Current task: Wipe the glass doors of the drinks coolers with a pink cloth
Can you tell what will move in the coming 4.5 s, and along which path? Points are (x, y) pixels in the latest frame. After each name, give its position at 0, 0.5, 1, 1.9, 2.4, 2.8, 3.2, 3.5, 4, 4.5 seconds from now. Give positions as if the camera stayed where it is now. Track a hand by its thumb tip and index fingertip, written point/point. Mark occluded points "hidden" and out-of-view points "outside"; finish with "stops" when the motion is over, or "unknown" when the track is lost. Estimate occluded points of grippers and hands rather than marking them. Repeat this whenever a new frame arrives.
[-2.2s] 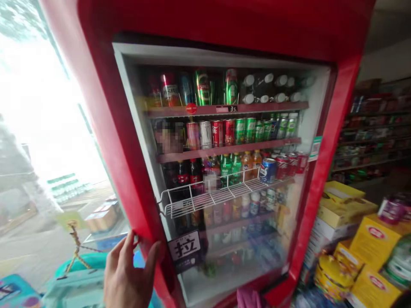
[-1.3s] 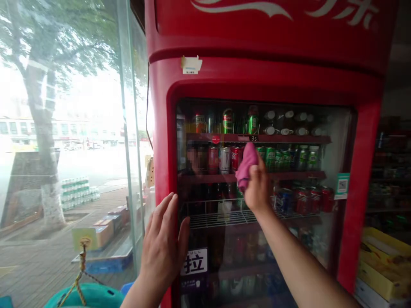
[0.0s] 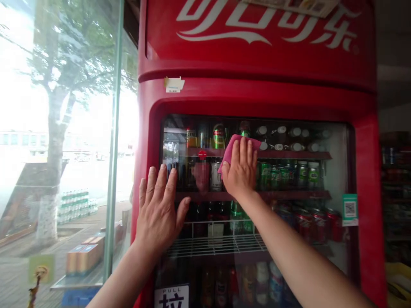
pink cloth: (239, 154) (203, 156) (255, 156) (285, 150) (339, 154) (318, 165) (340, 172) (294, 180) (322, 180) (257, 181)
left hand: (187, 198)/(175, 170) (195, 188)/(184, 160) (207, 191)/(197, 163) (280, 193)/(275, 167) (303, 193)/(301, 165) (314, 199)/(306, 171) (306, 204)/(301, 177) (299, 206)/(293, 180) (273, 207)/(271, 182) (229, 210)/(225, 186)
right hand: (224, 161)/(234, 138) (193, 173)/(194, 149) (242, 162)/(251, 143) (274, 167)/(277, 144) (322, 159)/(336, 144) (306, 178)/(311, 157) (326, 177)/(338, 160) (280, 193)/(285, 172) (304, 187)/(317, 168) (238, 194)/(250, 171)

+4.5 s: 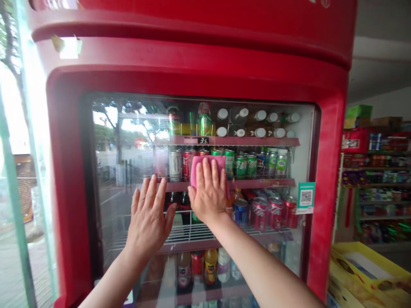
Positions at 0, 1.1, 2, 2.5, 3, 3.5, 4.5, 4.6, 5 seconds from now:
pink cloth: (207, 172) (141, 183) (114, 197) (173, 196) (131, 207) (237, 189) (274, 189) (254, 194) (284, 206)
left hand: (172, 204)/(164, 179) (122, 217)/(103, 191) (77, 247)/(47, 217) (83, 263)/(60, 232) (113, 252)/(95, 221) (157, 237)/(144, 209) (218, 226)/(211, 197) (222, 226)/(215, 197) (224, 231)/(217, 203)
right hand: (188, 186)/(197, 162) (125, 203)/(118, 177) (89, 220)/(87, 194) (158, 206)/(164, 184) (112, 234)/(107, 210) (222, 194)/(241, 178) (255, 197)/(275, 181) (236, 206)/(248, 186) (266, 217)/(279, 199)

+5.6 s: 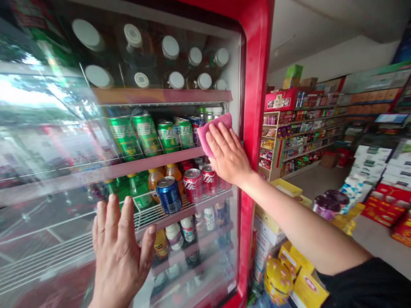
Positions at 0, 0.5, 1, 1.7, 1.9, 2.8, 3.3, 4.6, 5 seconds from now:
pink cloth: (215, 135) (223, 182) (217, 175) (79, 230) (142, 211) (5, 243) outside (74, 267) (20, 303)
left hand: (152, 227)/(128, 200) (143, 236)/(116, 210) (130, 264)/(101, 240) outside outside unknown
right hand: (211, 155)/(206, 131) (207, 197)/(218, 181) (207, 195)/(209, 176) (65, 266)/(33, 247) (126, 233)/(127, 210) outside outside (77, 297)/outside outside

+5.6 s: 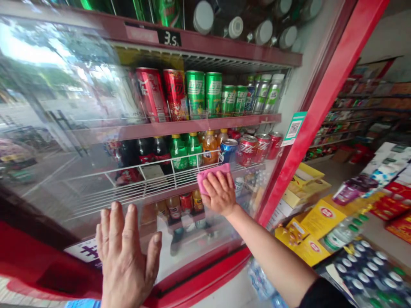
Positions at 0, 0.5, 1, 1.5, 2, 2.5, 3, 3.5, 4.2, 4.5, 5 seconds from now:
pink cloth: (214, 178) (203, 179) (272, 158) (249, 171) (255, 166) (216, 168) (205, 163) (105, 188) (26, 158) (38, 200) (58, 196)
left hand: (155, 232)/(131, 208) (194, 208)/(184, 181) (218, 200)/(214, 171) (223, 197)/(217, 171) (204, 205)/(196, 180) (185, 213)/(169, 190) (128, 249)/(84, 238) (70, 302)/outside (86, 174)/outside (84, 204)/(8, 194) (116, 199)/(61, 186)
right hand: (203, 194)/(201, 180) (190, 195)/(189, 180) (260, 162)/(280, 150) (234, 183)/(245, 167) (244, 172)/(266, 162) (201, 183)/(207, 163) (183, 178)/(206, 156) (81, 218)/(74, 187) (144, 218)/(117, 226) (167, 229)/(149, 235) (174, 266)/(153, 275)

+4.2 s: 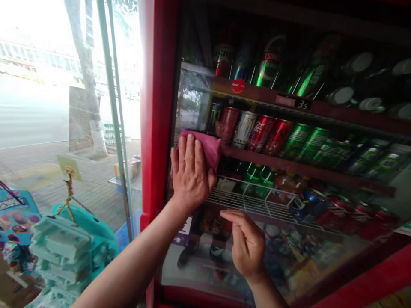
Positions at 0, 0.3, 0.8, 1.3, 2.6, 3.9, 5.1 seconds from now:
pink cloth: (200, 152) (185, 175) (193, 177) (187, 155) (210, 145) (302, 151) (409, 81)
left hand: (210, 170)/(198, 142) (194, 188)/(184, 167) (209, 194)/(202, 173) (200, 171)/(189, 144) (218, 163)/(223, 133) (294, 175)/(328, 154) (406, 116)/outside
right hand: (236, 222)/(223, 218) (240, 243)/(228, 238) (232, 283)/(219, 276) (238, 272)/(228, 263) (274, 192)/(267, 175) (347, 200)/(347, 184) (404, 207)/outside

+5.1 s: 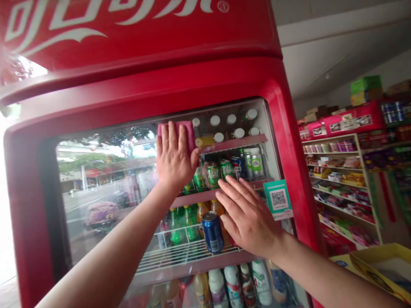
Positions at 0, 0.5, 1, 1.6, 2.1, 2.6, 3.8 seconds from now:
pink cloth: (177, 139) (184, 139) (215, 190) (245, 180) (257, 152) (264, 211) (203, 219)
left hand: (200, 150)/(183, 125) (203, 155)/(192, 127) (232, 218)/(242, 189) (259, 205)/(271, 181) (280, 164)/(273, 137) (281, 232)/(290, 208) (222, 235)/(214, 209)
right hand: (224, 211)/(215, 194) (233, 216)/(225, 199) (248, 221)/(239, 203) (267, 232)/(256, 213) (288, 253)/(274, 232) (299, 294)/(283, 270) (242, 287)/(233, 264)

